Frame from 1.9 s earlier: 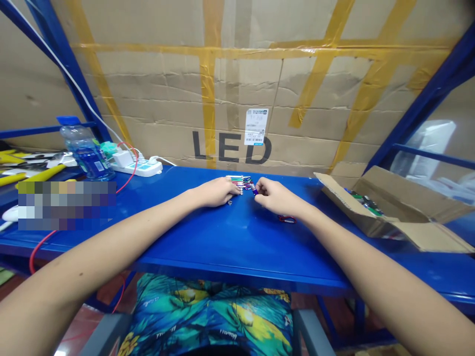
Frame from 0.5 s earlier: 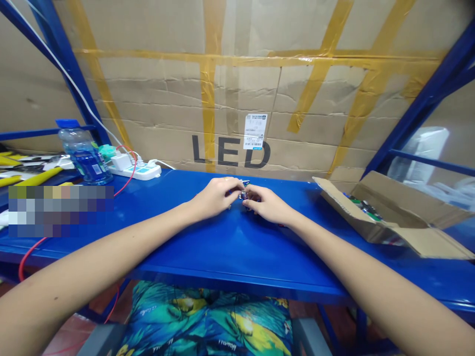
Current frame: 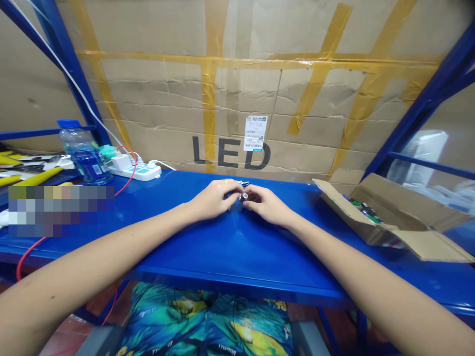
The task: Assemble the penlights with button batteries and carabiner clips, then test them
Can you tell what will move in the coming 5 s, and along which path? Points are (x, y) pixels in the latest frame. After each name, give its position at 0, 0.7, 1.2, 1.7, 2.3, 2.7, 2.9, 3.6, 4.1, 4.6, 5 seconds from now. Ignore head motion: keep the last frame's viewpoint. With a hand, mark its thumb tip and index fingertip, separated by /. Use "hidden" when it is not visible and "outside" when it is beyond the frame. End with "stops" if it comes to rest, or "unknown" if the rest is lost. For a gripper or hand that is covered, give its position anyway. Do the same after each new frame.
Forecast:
purple penlight: (245, 196) (245, 200) (243, 200) (244, 199) (243, 199) (244, 199) (242, 198) (226, 178) (236, 191) stops
small penlight end cap: (229, 209) (229, 209) (229, 209) (229, 209) (229, 209) hidden hidden hidden (242, 190) (242, 193) (242, 194)
left hand: (237, 193)/(244, 194) (225, 198)/(227, 200) (241, 196)/(247, 196) (229, 195)/(235, 197) (231, 196)/(233, 197) (239, 199)/(244, 199) (240, 199)/(242, 194) (226, 176)/(232, 174) (237, 194)/(241, 196) stops
right hand: (245, 203)/(243, 201) (246, 205)/(242, 203) (244, 203)/(238, 200) (245, 204)/(242, 203) (245, 205)/(243, 204) (244, 204)/(240, 203) (241, 203)/(237, 201) (234, 209)/(231, 212) (244, 191)/(244, 193) stops

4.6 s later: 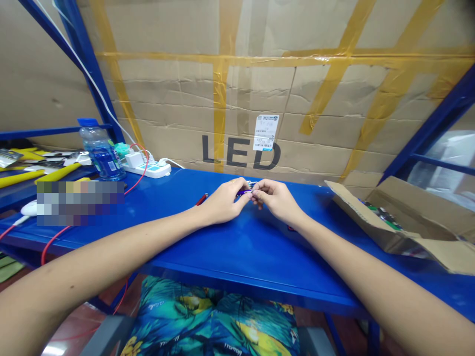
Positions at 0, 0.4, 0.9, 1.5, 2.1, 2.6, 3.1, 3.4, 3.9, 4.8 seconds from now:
purple penlight: (246, 193) (247, 193) (248, 193) (250, 196) (251, 195) (251, 193) (222, 172) (224, 175) (223, 175) (242, 191)
small carabiner clip: hidden hidden hidden hidden hidden hidden (294, 222) (293, 217) (267, 211) (252, 198)
left hand: (250, 193)/(250, 195) (249, 192)/(251, 195) (251, 194)/(250, 203) (252, 200)/(258, 200) (251, 195)/(253, 198) (249, 194)/(249, 194) (223, 174)/(228, 172) (226, 179)/(231, 176) (224, 178)/(230, 176) (242, 195)/(244, 194)
right hand: (250, 191)/(255, 194) (252, 193)/(255, 195) (254, 193)/(254, 195) (258, 194)/(255, 202) (255, 194)/(257, 204) (256, 190)/(260, 203) (291, 218)/(296, 217) (294, 217)/(296, 218) (268, 211)/(265, 208) (250, 203)/(255, 205)

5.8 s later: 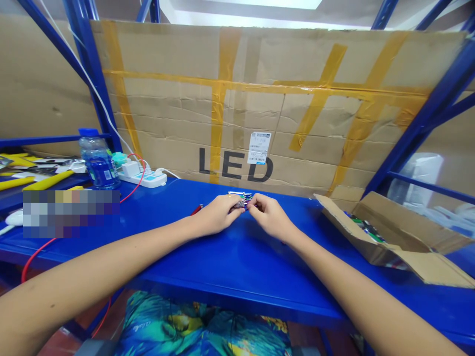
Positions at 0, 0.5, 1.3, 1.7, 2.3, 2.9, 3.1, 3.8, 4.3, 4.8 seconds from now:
purple penlight: (242, 206) (244, 205) (241, 204) (242, 193) (240, 206) (247, 209) stops
small carabiner clip: (248, 206) (249, 206) (248, 203) (257, 199) hidden hidden hidden hidden hidden hidden
left hand: (244, 209)/(238, 213) (242, 210)/(245, 209) (240, 208)/(244, 205) (233, 194)/(236, 192) (234, 180)/(244, 189) (219, 169)/(240, 187) stops
right hand: (249, 205)/(253, 211) (251, 206)/(252, 212) (251, 204)/(249, 209) (258, 197)/(257, 202) (242, 213)/(246, 215) (245, 214)/(248, 215) (245, 213)/(245, 217) (243, 215)/(246, 220) unknown

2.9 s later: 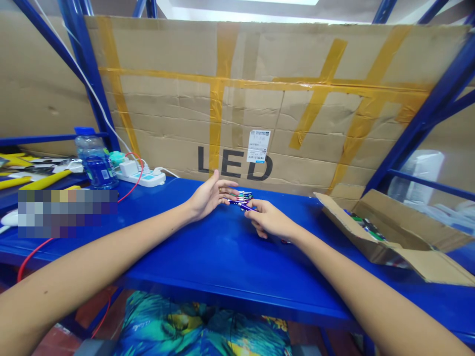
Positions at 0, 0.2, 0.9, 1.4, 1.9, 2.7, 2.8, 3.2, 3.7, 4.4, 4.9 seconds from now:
left hand: (218, 168)/(239, 186) (218, 167)/(240, 186) (221, 168)/(239, 186) (220, 169)/(239, 187) (221, 170)/(239, 187) (223, 173)/(240, 187) stops

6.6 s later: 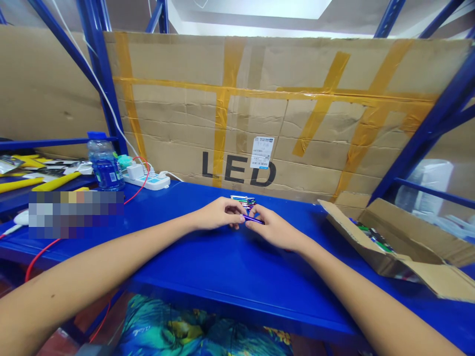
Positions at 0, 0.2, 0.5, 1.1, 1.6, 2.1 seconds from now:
purple penlight: (252, 219) (249, 214) (247, 194) (239, 194) stops
left hand: (248, 220)/(247, 217) (244, 215)/(244, 215) (241, 194)/(242, 195) (232, 194)/(234, 194) (231, 194)/(234, 196) (221, 196)/(217, 195)
right hand: (246, 222)/(248, 221) (251, 219)/(251, 215) (256, 196)/(251, 196) (248, 194)/(242, 196) (250, 195)/(242, 197) (255, 193)/(247, 191)

